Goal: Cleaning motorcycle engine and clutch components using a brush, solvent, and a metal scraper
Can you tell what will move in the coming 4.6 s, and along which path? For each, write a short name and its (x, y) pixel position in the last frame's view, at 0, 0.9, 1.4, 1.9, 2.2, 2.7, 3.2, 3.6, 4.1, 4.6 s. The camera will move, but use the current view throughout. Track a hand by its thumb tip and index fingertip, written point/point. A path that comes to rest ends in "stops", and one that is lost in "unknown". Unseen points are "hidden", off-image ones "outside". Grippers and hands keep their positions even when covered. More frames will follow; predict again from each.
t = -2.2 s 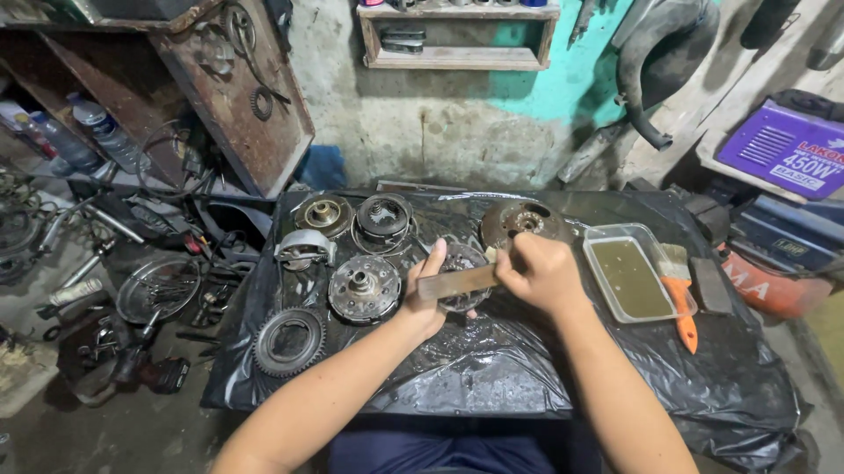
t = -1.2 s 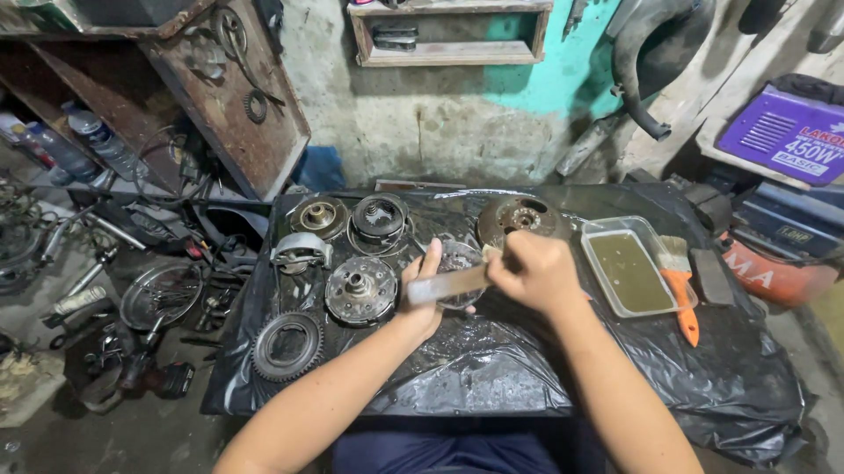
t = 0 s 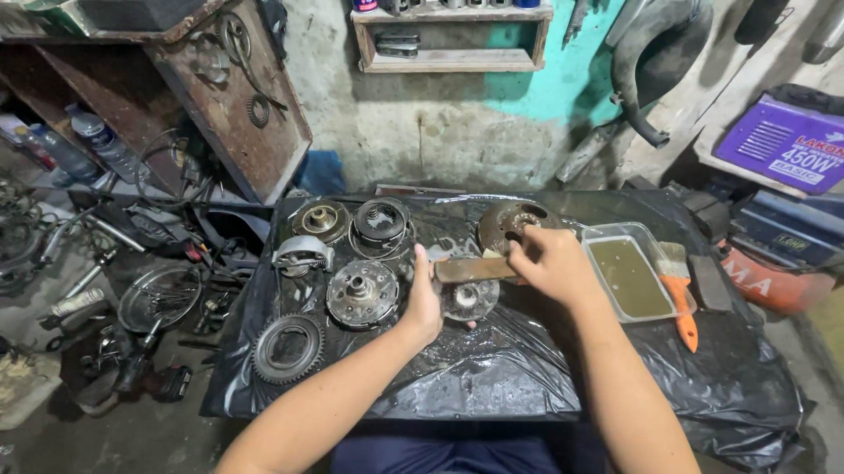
flat rusty metal scraper: (477, 269) (461, 273) (459, 279) (452, 308) (482, 276) (476, 298) (485, 284) (458, 328) (455, 326) (471, 291)
round metal clutch assembly with small gear: (466, 288) (454, 280) (451, 269) (448, 270) (447, 268) (455, 275) (452, 285) (455, 282) (456, 282) (463, 286)
left hand: (415, 245)/(460, 252) (409, 251)/(446, 258) (429, 236)/(456, 256) (423, 236)/(447, 244) (415, 248)/(442, 253) (450, 243)/(484, 256) (439, 253)/(456, 270) (438, 249)/(464, 264) (434, 242)/(466, 264) (439, 251)/(472, 264)
right hand: (510, 249)/(528, 256) (496, 253)/(510, 264) (491, 261)/(504, 264) (484, 283)/(495, 273) (513, 255)/(521, 250) (509, 270)/(523, 266) (518, 259)/(526, 257) (486, 292)/(503, 284) (485, 294)/(502, 286) (505, 267)/(506, 273)

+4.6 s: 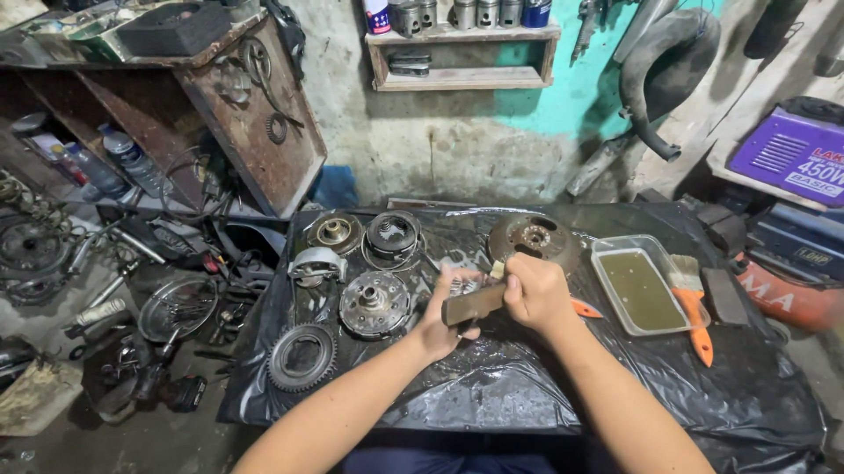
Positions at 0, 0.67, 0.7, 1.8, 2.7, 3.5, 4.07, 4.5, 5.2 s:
flat rusty metal scraper: (477, 303) (477, 307) (481, 305) (480, 298) (483, 305) (472, 314) (478, 298) (494, 289) (469, 303)
left hand: (446, 262)/(479, 276) (458, 279)/(471, 279) (457, 278)/(473, 279) (461, 271)/(477, 272) stops
right hand: (511, 279)/(512, 285) (507, 280)/(520, 284) (511, 279)/(523, 283) (515, 270)/(533, 279) (518, 272)/(540, 280) (504, 283)/(521, 290) (512, 269)/(529, 282) (523, 265)/(538, 280) (503, 277)/(514, 291)

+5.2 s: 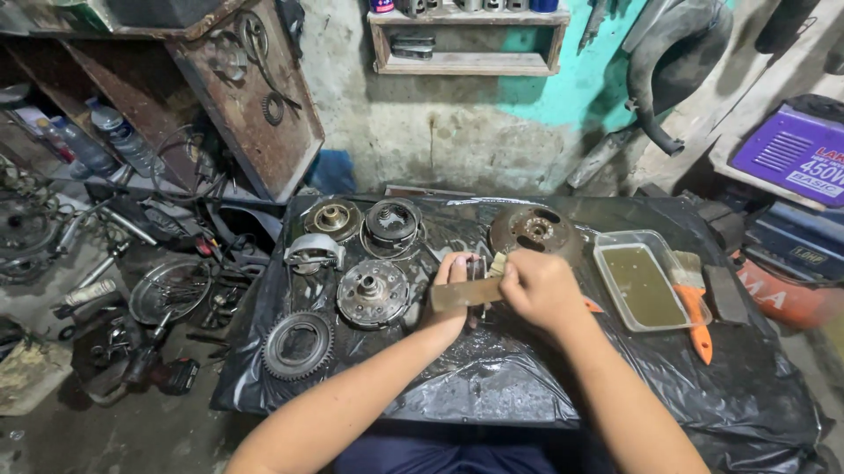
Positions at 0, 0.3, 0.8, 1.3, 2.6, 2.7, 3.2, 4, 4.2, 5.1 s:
flat rusty metal scraper: (471, 292) (482, 267) (473, 293) (470, 301) (485, 288) (479, 286) (485, 276) (483, 284) (486, 281) (494, 279)
left hand: (460, 260)/(474, 256) (472, 269)/(485, 301) (464, 264)/(482, 263) (460, 260)/(483, 260) (459, 261)/(482, 262) (461, 264)/(481, 263) (488, 276)/(478, 264) (465, 262)/(487, 263) stops
right hand: (506, 267)/(517, 282) (521, 255)/(533, 271) (507, 272)/(515, 277) (505, 276)/(514, 281) (521, 268)/(530, 269) (513, 265)/(522, 269) (516, 261)/(526, 267) (511, 264)/(525, 275) (514, 264)/(529, 273) (527, 256)/(540, 267)

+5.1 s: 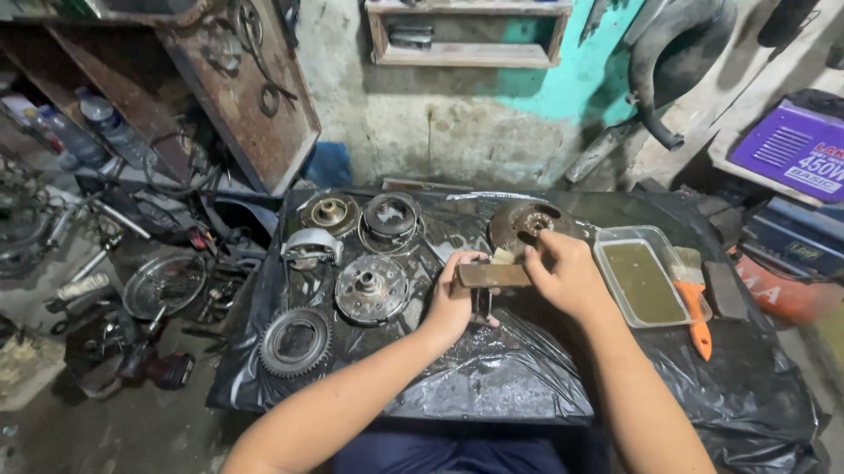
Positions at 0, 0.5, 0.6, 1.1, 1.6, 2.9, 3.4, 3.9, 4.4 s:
flat rusty metal scraper: (496, 275) (497, 282) (497, 287) (486, 304) (490, 293) (485, 298) (494, 286) (492, 289) (501, 292)

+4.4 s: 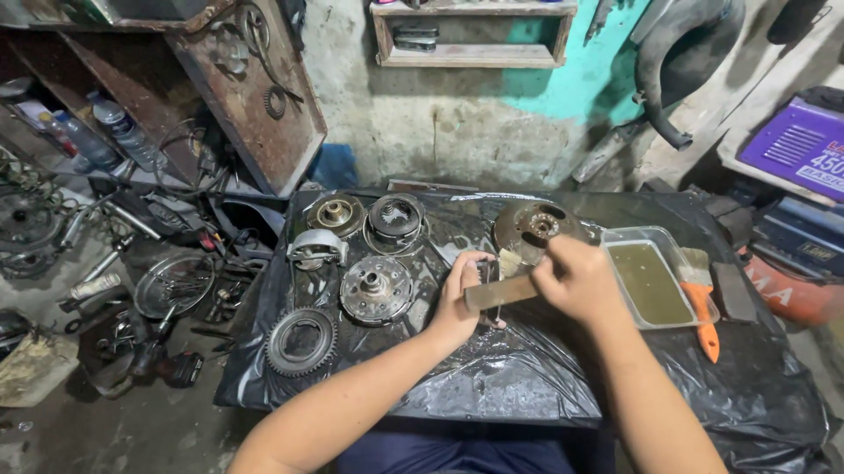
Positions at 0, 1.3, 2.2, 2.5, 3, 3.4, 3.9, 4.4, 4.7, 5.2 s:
flat rusty metal scraper: (504, 291) (485, 299) (471, 307) (502, 283) (500, 274) (504, 283) (487, 291) (484, 287) (486, 288) (477, 300)
right hand: (543, 261)/(555, 269) (521, 262)/(534, 274) (504, 270)/(519, 283) (536, 254)/(548, 267) (532, 256)/(542, 268) (534, 264)/(545, 271) (514, 259)/(527, 275) (511, 258)/(525, 274) (513, 261)/(526, 279) (500, 265)/(507, 275)

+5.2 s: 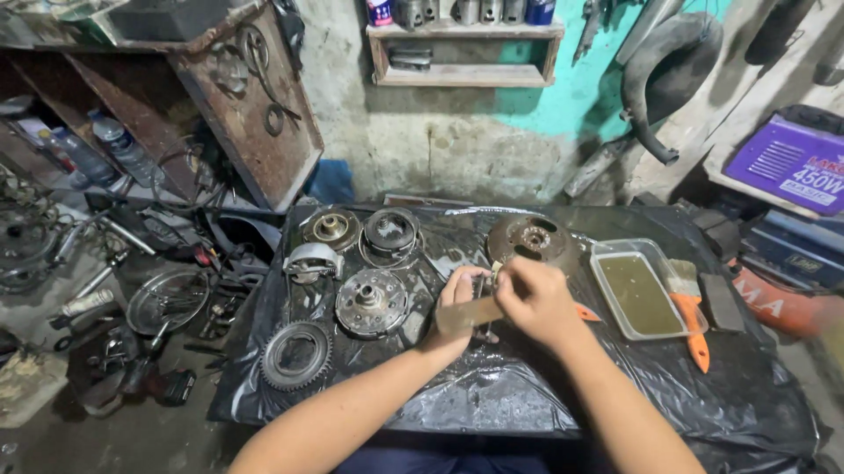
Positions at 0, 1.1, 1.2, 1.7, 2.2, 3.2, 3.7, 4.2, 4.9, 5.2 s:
flat rusty metal scraper: (473, 312) (463, 337) (469, 325) (464, 343) (490, 319) (487, 321) (469, 313) (463, 332) (472, 338) (484, 326)
round metal clutch assembly with small gear: (484, 305) (479, 312) (477, 311) (476, 316) (477, 308) (484, 320) stops
left hand: (465, 266)/(486, 265) (481, 273)/(495, 300) (471, 277)/(492, 300) (480, 276)/(493, 293) (473, 272)/(507, 298) (490, 278)/(506, 304) (496, 275)/(511, 308) (489, 267)/(510, 297) (494, 282)/(501, 298) (487, 267)/(500, 302)
right hand: (495, 277)/(502, 287) (492, 288)/(513, 297) (499, 277)/(523, 286) (498, 296)/(513, 300) (529, 279)/(543, 284) (525, 278)/(535, 283) (511, 279)/(523, 286) (500, 297)/(515, 298) (506, 296)/(520, 297) (517, 286)/(534, 287)

